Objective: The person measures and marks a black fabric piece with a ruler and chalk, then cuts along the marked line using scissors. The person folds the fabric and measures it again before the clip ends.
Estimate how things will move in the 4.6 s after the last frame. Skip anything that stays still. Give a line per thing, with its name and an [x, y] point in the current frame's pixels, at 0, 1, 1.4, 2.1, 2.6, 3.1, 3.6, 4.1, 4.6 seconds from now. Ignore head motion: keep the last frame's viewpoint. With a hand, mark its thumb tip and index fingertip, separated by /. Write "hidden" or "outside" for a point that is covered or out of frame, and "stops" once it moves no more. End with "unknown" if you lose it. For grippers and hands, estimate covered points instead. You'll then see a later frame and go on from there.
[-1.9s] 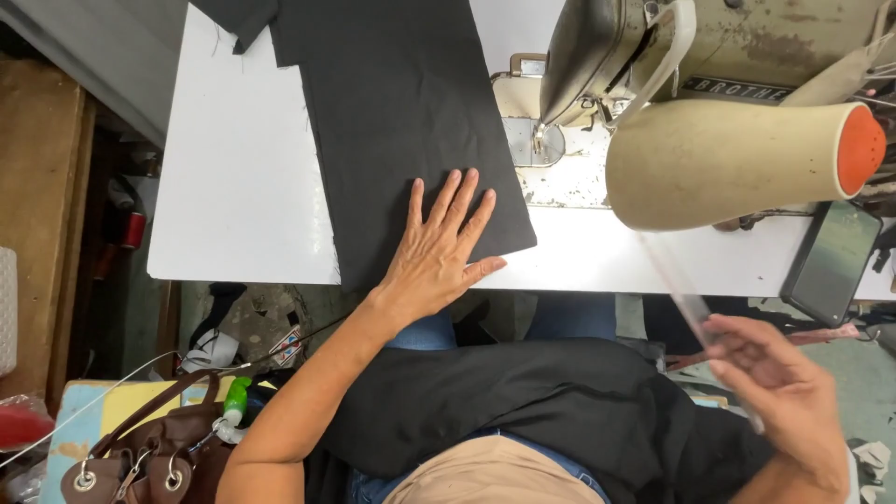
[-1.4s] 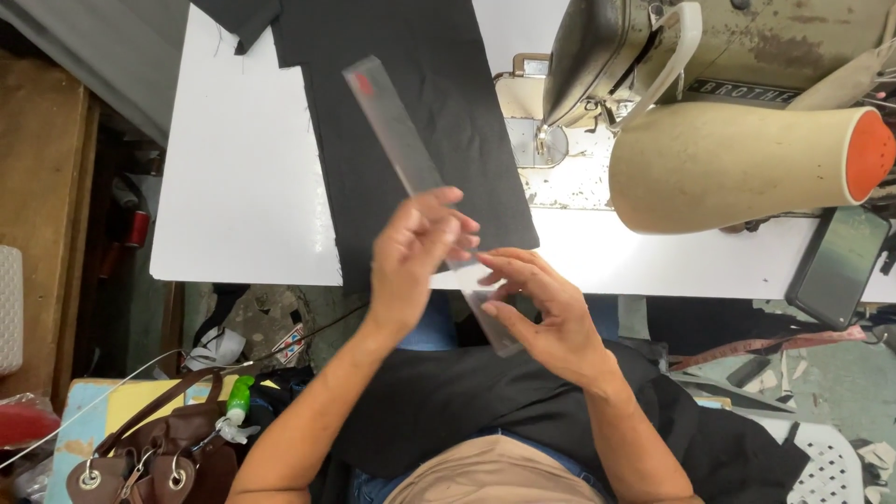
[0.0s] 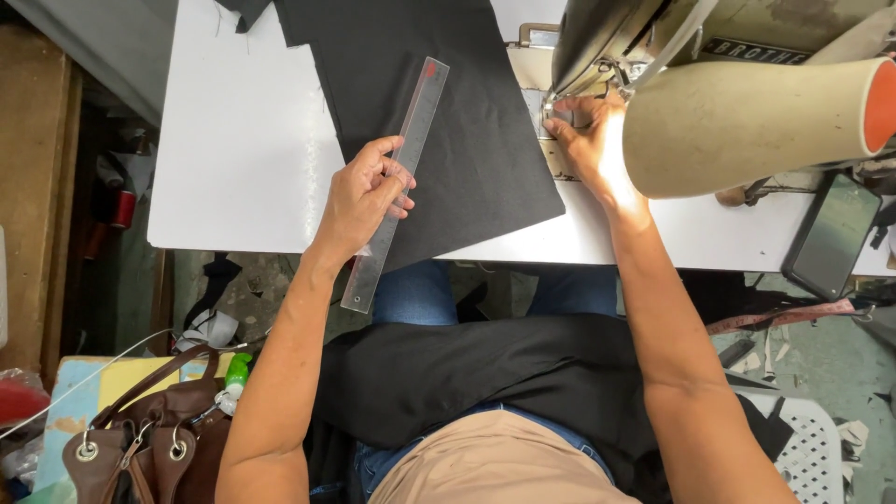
clear plastic ruler: [395, 185] [391, 175] [394, 196] [416, 203] [408, 207] [409, 209] [421, 213] [430, 216] [429, 222]
white tailor's chalk: hidden hidden hidden hidden hidden hidden hidden [687, 215] [641, 221]
left hand: [399, 175]/[404, 140] [393, 179]/[402, 143] [413, 194]/[420, 172] [441, 204]/[450, 182] [433, 204]/[444, 183] [430, 205]/[440, 186] [435, 208]/[451, 193] [443, 207]/[465, 195] [445, 213]/[460, 201]
right hand: [544, 119]/[555, 108] [606, 135]/[610, 129] [618, 203]/[613, 202] [690, 161]/[675, 150] [702, 174]/[701, 129] [712, 123]/[736, 76] [705, 123]/[722, 84] [672, 205]/[683, 204] [629, 208]/[643, 202]

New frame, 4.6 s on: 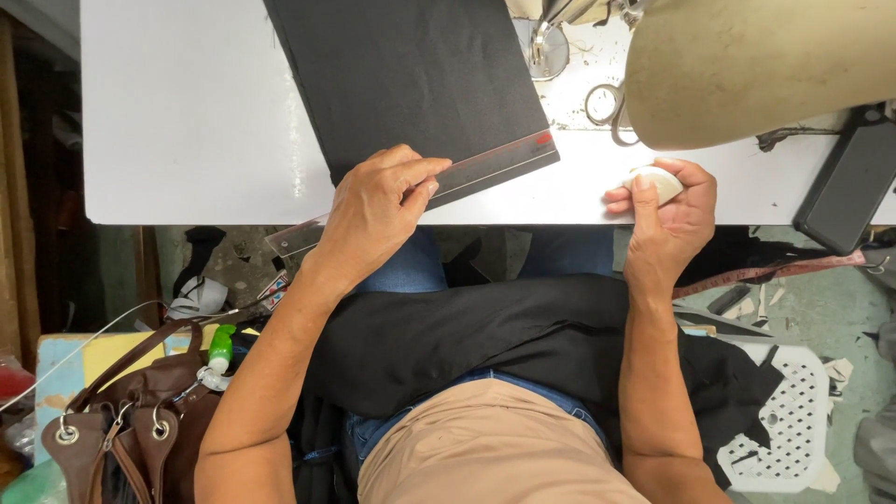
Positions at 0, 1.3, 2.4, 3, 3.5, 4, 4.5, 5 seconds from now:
clear plastic ruler: [412, 193] [414, 193] [414, 189] [439, 186] [497, 177] [528, 147] [536, 157] [531, 125]
black fabric piece: [395, 28] [395, 28] [395, 28] [395, 28] [395, 28] [249, 68] outside outside
white tailor's chalk: [654, 185] hidden [726, 140] hidden hidden hidden hidden hidden
left hand: [430, 182]/[447, 167] [425, 179]/[447, 167] [427, 175]/[448, 165] [436, 213]/[430, 195] [436, 114]/[410, 76] [280, 86]/[249, 95] outside outside
right hand: [641, 171]/[658, 163] [722, 105]/[762, 76] [727, 125]/[727, 81] [575, 247]/[581, 213] [511, 259]/[507, 209] [541, 233]/[553, 191] [553, 233]/[566, 194] [534, 199]/[538, 157]

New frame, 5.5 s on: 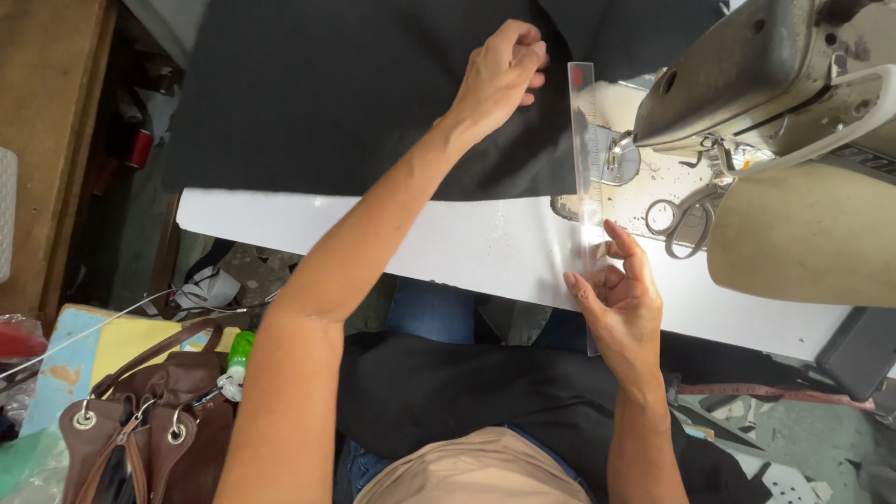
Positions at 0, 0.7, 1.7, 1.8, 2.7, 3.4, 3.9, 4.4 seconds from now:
clear plastic ruler: [588, 210] [502, 204] [520, 208] [520, 207] [532, 205] [534, 203] stops
black fabric piece: [427, 77] [398, 111] stops
metal tailor's scissors: [693, 210] [693, 210] [693, 210] [693, 210] [719, 210] [705, 209] stops
left hand: [535, 51]/[540, 44] [461, 129]/[439, 62] [529, 208]/[514, 105] [530, 208]/[515, 106] [541, 203]/[524, 105] [543, 205]/[526, 109] [549, 199]/[534, 104] [545, 199]/[528, 102]
right hand: [571, 277]/[607, 224] [508, 259]/[530, 223] [727, 264]/[739, 243] [743, 276]/[752, 248] [679, 219]/[692, 199] [750, 255]/[768, 221] [789, 284]/[801, 243] [765, 269]/[804, 247]

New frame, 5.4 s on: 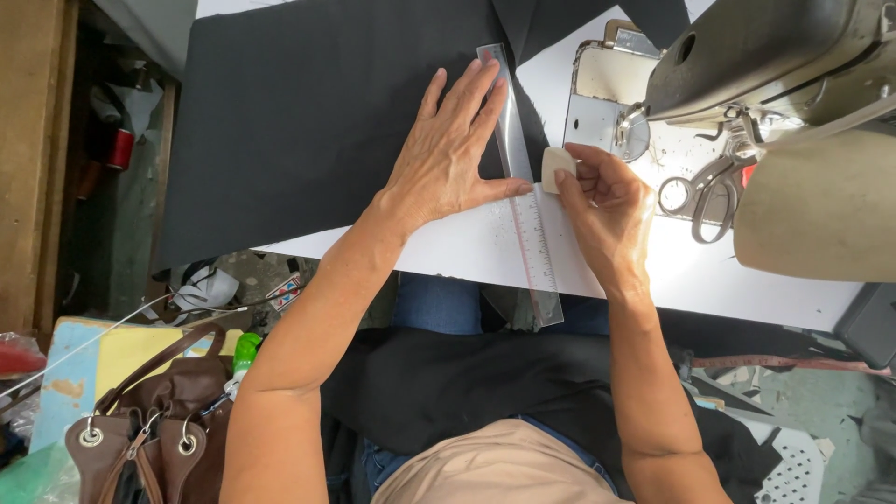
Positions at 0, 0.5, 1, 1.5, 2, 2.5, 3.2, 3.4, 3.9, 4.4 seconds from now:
clear plastic ruler: [521, 185] [520, 184] [520, 184] [520, 183] [520, 184] [517, 187] [516, 187] [516, 191] [512, 204] [520, 203]
white tailor's chalk: [557, 169] [571, 157] [567, 161] [548, 168] [546, 180] [521, 85] [548, 211] [557, 275] [551, 362] hidden
left hand: [531, 187]/[505, 79] [533, 189]/[504, 81] [532, 189]/[504, 80] [535, 189]/[503, 80] [535, 188]/[502, 78] [532, 193]/[498, 80] [528, 192]/[497, 83] [527, 191]/[497, 88] stops
right hand: [564, 173]/[566, 147] [577, 163]/[587, 140] [579, 169]/[603, 168] [556, 175]/[554, 156] [552, 189]/[551, 159] [532, 93]/[522, 63] [559, 220]/[553, 190] [577, 270]/[577, 268] [561, 338]/[558, 340] [551, 313]/[539, 331]

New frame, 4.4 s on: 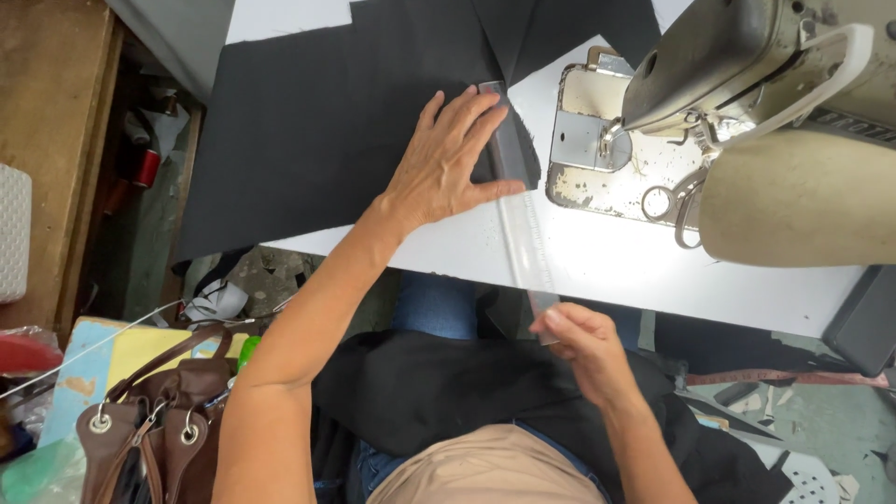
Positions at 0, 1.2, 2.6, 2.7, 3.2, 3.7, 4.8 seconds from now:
clear plastic ruler: [519, 213] [757, 266] hidden hidden hidden hidden hidden
black fabric piece: [388, 109] [376, 126] [402, 131] [403, 131] [411, 142] stops
left hand: [521, 185]/[499, 113] [474, 173]/[481, 149] [491, 101]/[514, 93] [486, 114]/[508, 112] [526, 117]/[571, 60] [553, 243]/[549, 168] [531, 214]/[527, 211]
right hand: [550, 319]/[539, 336] [757, 270]/[735, 280] [736, 234]/[770, 214] [735, 235]/[772, 214] [666, 236]/[677, 228] [682, 205]/[680, 195] [678, 208]/[676, 194]

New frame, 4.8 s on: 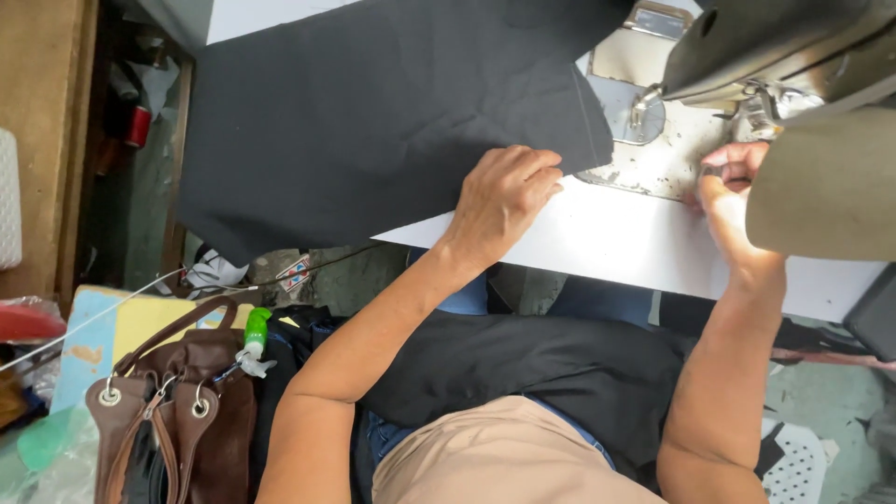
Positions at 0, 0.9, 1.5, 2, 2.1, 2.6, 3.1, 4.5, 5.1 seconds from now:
black fabric piece: [420, 101] [414, 101] [419, 104] [423, 98] [423, 97] [423, 99] [423, 102] [381, 114] [386, 119]
metal tailor's scissors: [717, 172] [669, 279] [629, 240] [623, 231] [623, 229] [617, 206] [615, 215] [561, 229] [552, 213]
left hand: [553, 182]/[549, 178] [529, 161]/[534, 171] [546, 170]/[546, 172] [547, 166]/[556, 160] [548, 166]/[556, 159] [551, 167]/[559, 159] [524, 155]/[525, 107] [478, 1]/outside [399, 112]/[414, 80]
right hand: [709, 177]/[708, 161] [688, 341]/[676, 337] [661, 299]/[648, 297] [636, 298]/[639, 292] [637, 299]/[643, 293] [636, 274]/[636, 272] [627, 281]/[632, 278] [591, 298]/[584, 298] [574, 280]/[580, 280]

